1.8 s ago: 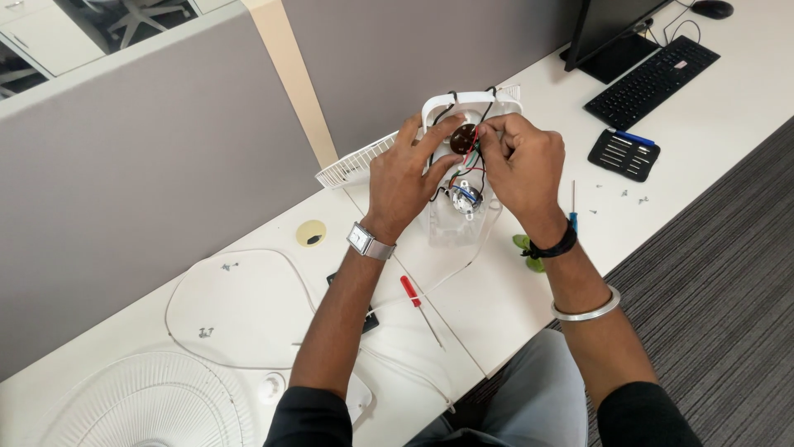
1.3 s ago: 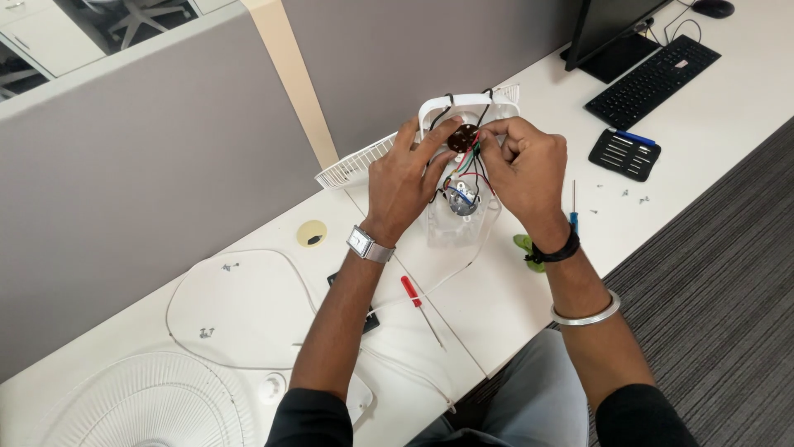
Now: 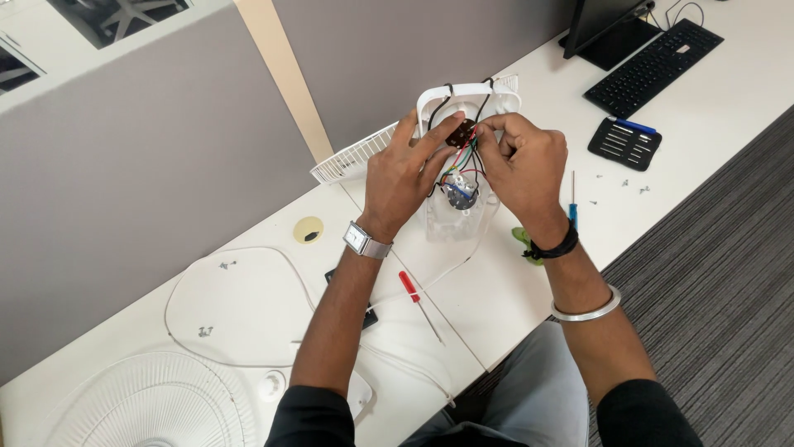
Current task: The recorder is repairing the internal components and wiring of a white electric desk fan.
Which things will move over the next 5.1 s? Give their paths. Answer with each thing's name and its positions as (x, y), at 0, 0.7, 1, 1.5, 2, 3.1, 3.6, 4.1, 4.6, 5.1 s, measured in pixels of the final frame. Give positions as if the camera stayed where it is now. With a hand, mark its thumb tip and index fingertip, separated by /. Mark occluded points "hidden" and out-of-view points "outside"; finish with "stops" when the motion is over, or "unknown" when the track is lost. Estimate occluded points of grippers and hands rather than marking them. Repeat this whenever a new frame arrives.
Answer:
left hand: (455, 150)/(457, 111) (456, 150)/(454, 110) (456, 150)/(452, 110) (457, 150)/(454, 111) (459, 152)/(456, 108) (446, 140)/(438, 119) (447, 134)/(435, 125) stops
right hand: (481, 126)/(483, 130) (481, 125)/(486, 120) (479, 125)/(485, 119) (480, 122)/(516, 84) (481, 122)/(512, 83) (467, 125)/(499, 83) stops

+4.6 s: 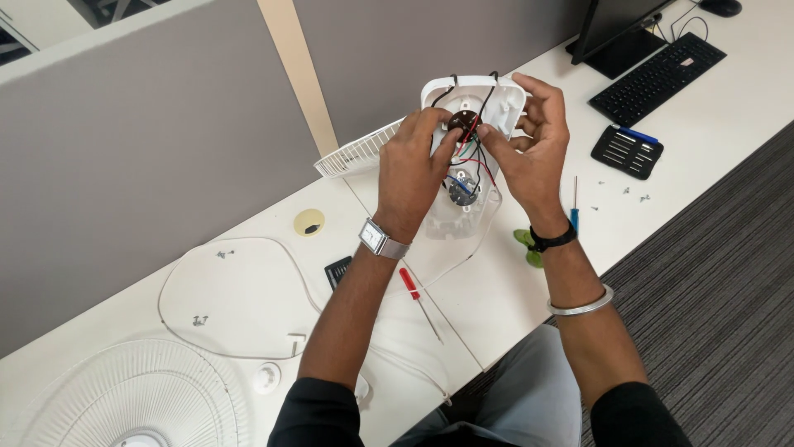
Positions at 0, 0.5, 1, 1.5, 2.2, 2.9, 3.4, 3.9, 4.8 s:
round brown wired switch disc: (464, 125) (465, 125) (464, 126) (469, 126) (472, 125) (472, 123) (474, 123) (480, 125) (488, 141)
left hand: (458, 129)/(446, 120) (458, 126)/(449, 117) (454, 125)/(448, 117) (456, 127)/(453, 112) (462, 126)/(456, 111) (463, 124)/(455, 110) (465, 129)/(458, 107) (469, 137)/(462, 108) (450, 142)/(465, 127)
right hand: (482, 123)/(516, 77) (480, 123)/(516, 80) (479, 127)/(515, 80) (479, 130)/(520, 79) (481, 129)/(490, 118) (481, 125)/(489, 111) (483, 126)/(491, 110) (490, 132)/(496, 113) (510, 138)/(511, 139)

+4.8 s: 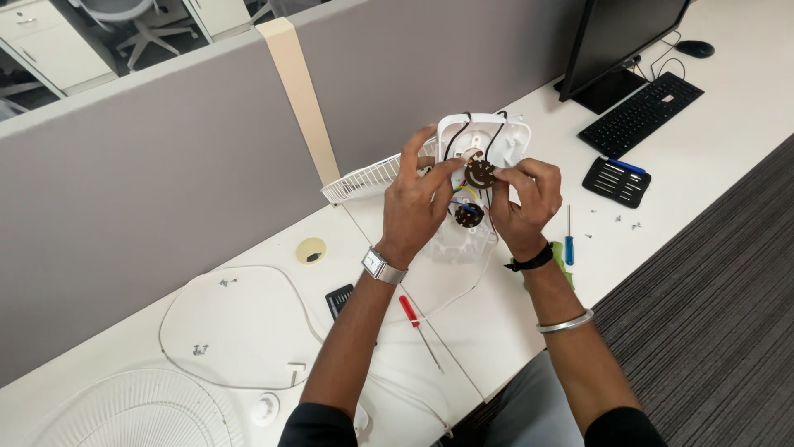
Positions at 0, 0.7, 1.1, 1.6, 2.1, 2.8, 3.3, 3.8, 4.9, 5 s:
round brown wired switch disc: (480, 174) (475, 176) (474, 190) (469, 189) (473, 176) (466, 177) (469, 176) (470, 177) (474, 170) (476, 170)
left hand: (445, 175)/(459, 161) (455, 172)/(471, 158) (452, 178)/(460, 171) (457, 185)/(465, 176) (464, 178)/(462, 176) (491, 248)/(461, 232) (464, 231)/(449, 217) (468, 228)/(447, 214) (454, 231)/(451, 237) (455, 231)/(452, 237)
right hand: (500, 171)/(501, 173) (491, 179)/(495, 177) (491, 191)/(495, 194) (485, 189)/(489, 188) (480, 181)/(482, 170) (479, 181)/(480, 177) (482, 181)/(483, 178) (482, 183)/(484, 178) (485, 177)/(492, 168) (482, 177)/(491, 166)

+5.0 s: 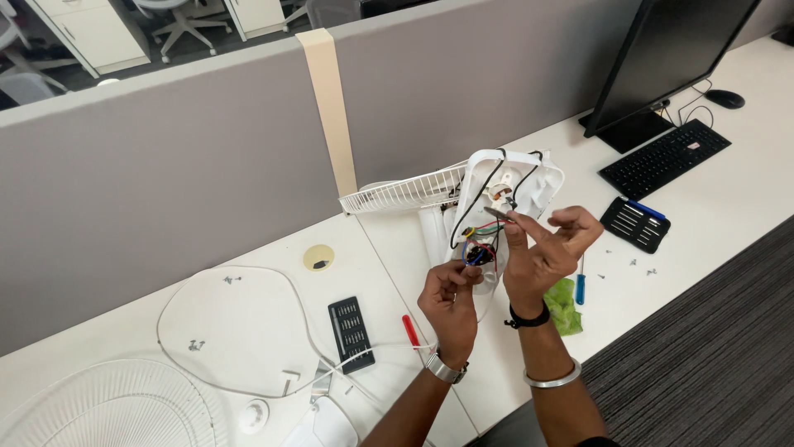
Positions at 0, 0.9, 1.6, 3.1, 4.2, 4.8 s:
white desk fan with open base: (489, 214) (473, 214) (536, 226) (520, 230) (504, 225) (512, 225)
round brown wired switch disc: (499, 215) (490, 203) (576, 251) (556, 281) (549, 285) (549, 285)
left hand: (467, 271)/(464, 277) (452, 229)/(420, 206) (478, 239)/(479, 230) (472, 228)/(476, 228) (470, 231)/(457, 214) (520, 302)/(514, 297)
right hand: (504, 223)/(514, 212) (504, 208)/(501, 201) (580, 264)/(572, 258) (571, 298)/(574, 297) (579, 277)/(595, 258) (583, 258)/(581, 254)

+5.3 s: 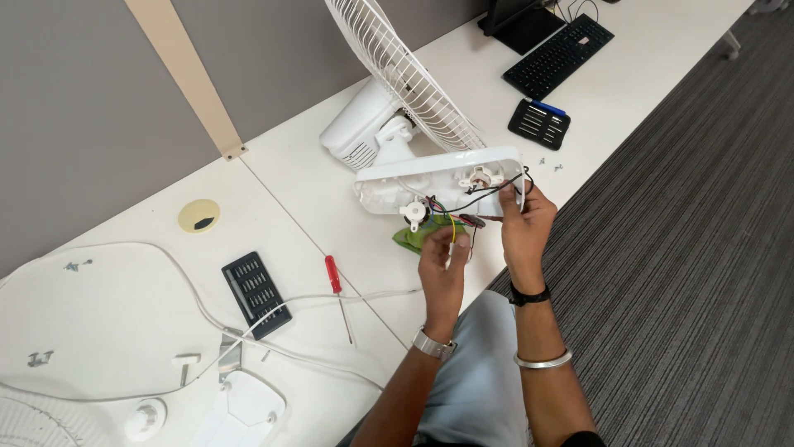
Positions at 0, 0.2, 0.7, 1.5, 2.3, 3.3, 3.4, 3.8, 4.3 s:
white desk fan with open base: (427, 158) (427, 159) (422, 161) (421, 165) (415, 166) stops
round brown wired switch disc: (471, 221) (470, 224) (471, 193) (473, 184) (470, 184) (458, 208) stops
left hand: (456, 236)/(453, 232) (469, 232)/(471, 230) (463, 203)/(468, 202) (461, 194)/(472, 199) (457, 191)/(468, 198) (442, 210)/(450, 217) stops
right hand: (505, 184)/(498, 184) (505, 184)/(497, 184) (498, 191)/(497, 180) (487, 187)/(494, 174) (488, 188)/(490, 174) (491, 184)/(491, 175) (486, 186)/(490, 174) (467, 187)/(481, 170) (473, 191)/(483, 172)

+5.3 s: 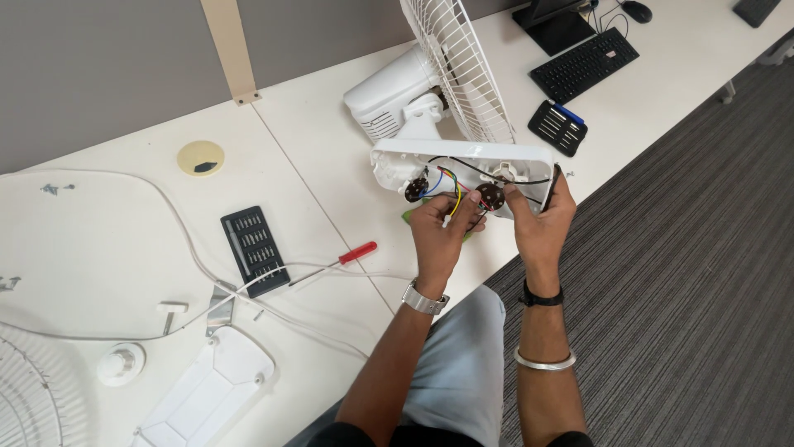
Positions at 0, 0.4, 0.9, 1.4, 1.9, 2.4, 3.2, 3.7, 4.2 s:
white desk fan with open base: (452, 148) (450, 148) (452, 150) (450, 149) (452, 147) (455, 147) (494, 134) (514, 99) (487, 65)
round brown wired switch disc: (490, 197) (493, 187) (498, 194) (495, 193) (504, 180) (509, 176) (555, 144) (548, 43) hidden
left hand: (473, 195)/(477, 201) (477, 187)/(482, 198) (482, 193)/(483, 200) (481, 190)/(482, 191) (491, 180)/(488, 186) (496, 182)/(491, 189) (454, 161)/(429, 142) (459, 139)/(436, 170) (460, 124)/(456, 108)
right hand: (512, 185)/(522, 169) (519, 181)/(522, 169) (534, 168)/(528, 165) (556, 178)/(552, 141) (554, 155)/(538, 129) (514, 180)/(519, 130) (562, 139)/(556, 64) (567, 32)/outside (518, 7)/outside

